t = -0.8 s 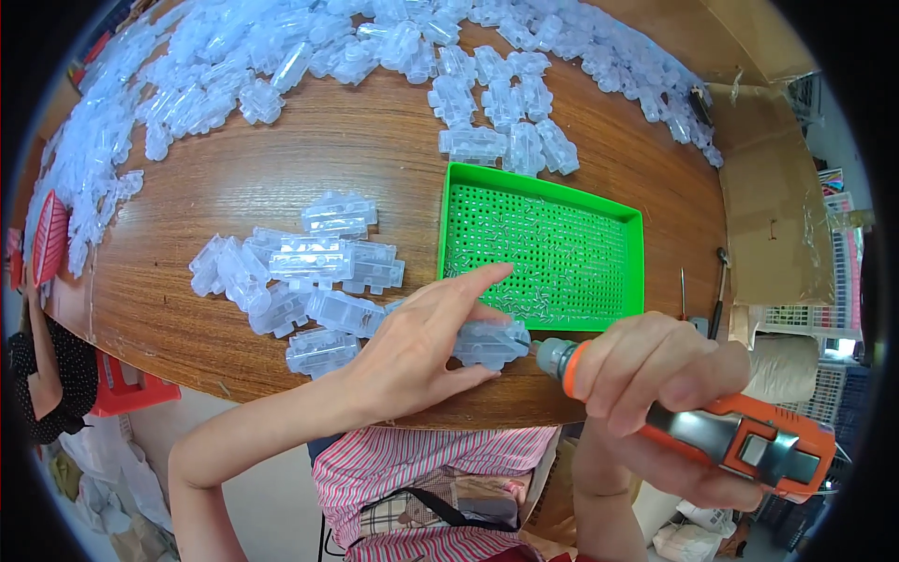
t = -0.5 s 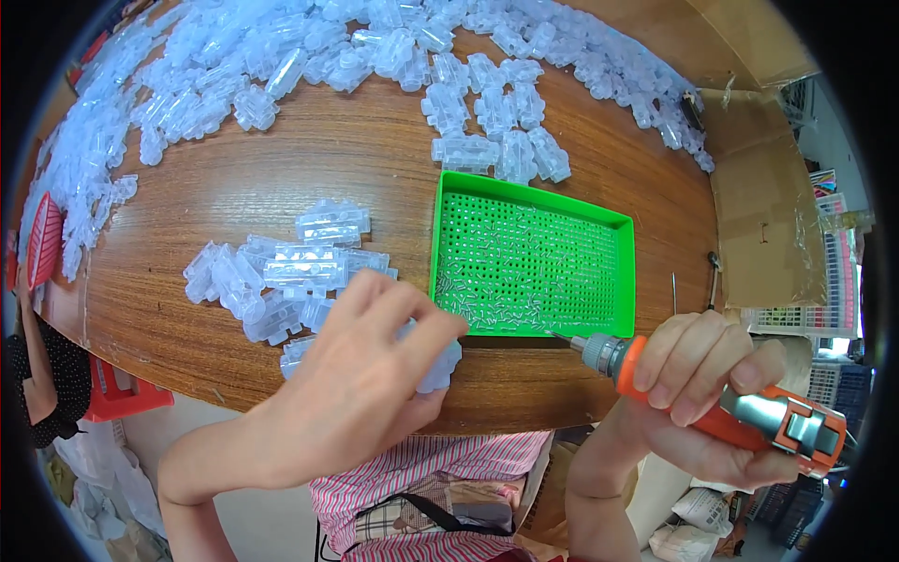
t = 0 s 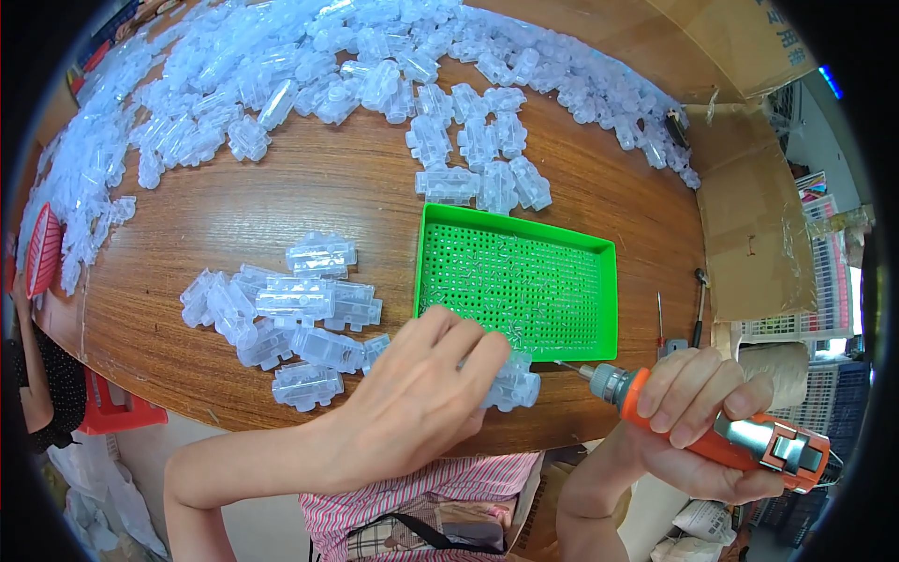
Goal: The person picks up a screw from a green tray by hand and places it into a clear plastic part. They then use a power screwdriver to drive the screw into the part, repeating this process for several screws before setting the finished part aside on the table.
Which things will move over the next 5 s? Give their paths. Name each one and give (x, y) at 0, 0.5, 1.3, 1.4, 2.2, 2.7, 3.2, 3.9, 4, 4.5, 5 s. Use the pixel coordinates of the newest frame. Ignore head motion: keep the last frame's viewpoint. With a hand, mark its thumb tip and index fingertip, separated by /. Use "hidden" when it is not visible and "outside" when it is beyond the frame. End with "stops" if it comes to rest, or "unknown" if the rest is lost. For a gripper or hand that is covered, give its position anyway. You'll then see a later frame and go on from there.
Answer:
orange power screwdriver: (709, 424) (638, 427) (653, 432) (694, 420) (695, 355) (645, 294) (632, 280) (646, 304) (668, 363) (673, 431) (709, 430)
clear plastic part: (506, 382) (482, 372) (485, 360) (446, 321) (396, 297) stops
clear plastic part: (247, 138) (247, 138) (247, 138) (247, 138) (245, 153) (469, 384) (492, 370) (493, 371) (494, 372) (461, 389) (477, 373)
left hand: (464, 410)/(495, 353) (462, 393)/(481, 349) (457, 386)/(475, 342) (423, 349)/(426, 287) (232, 165)/(244, 122) (435, 414)/(467, 360) (470, 400)/(494, 348) (475, 400)/(497, 347) (475, 398)/(495, 346) (458, 420)/(474, 367) (496, 379)/(541, 330)
right hand: (763, 506)/(739, 401) (700, 522)/(624, 396) (736, 491)/(648, 390) (776, 471)/(715, 372) (733, 424)/(662, 308) (680, 310)/(595, 250) (660, 297)/(565, 243) (699, 335)/(603, 252) (745, 428)/(664, 320) (752, 525)/(723, 415) (772, 506)/(753, 405)

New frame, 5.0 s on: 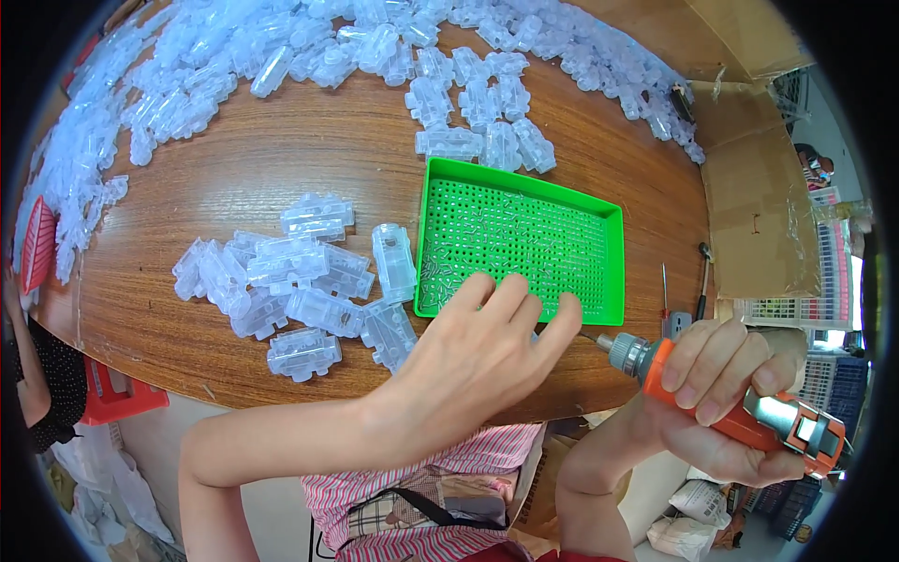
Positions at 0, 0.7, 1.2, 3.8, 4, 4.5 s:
orange power screwdriver: (728, 400) (699, 387) (674, 358) (622, 44) (622, 44) (629, 172)
clear plastic part: (393, 261) (393, 261) (393, 261) (393, 261) (376, 250) hidden
clear plastic part: (480, 334) (506, 315) (490, 313) hidden hidden hidden
green screw tray: (521, 246) (521, 246) (521, 246) (549, 254) (570, 275) (570, 275)
left hand: (501, 345)/(548, 295) (487, 346)/(515, 263) (484, 347)/(502, 266) (406, 263)/(412, 204) (400, 271)/(391, 225) (438, 166)/(477, 144)
right hand: (783, 488)/(769, 378) (754, 495)/(702, 360) (734, 458)/(649, 313) (517, 314)/(532, 309) (549, 313)/(572, 298) (600, 194)/(586, 138)

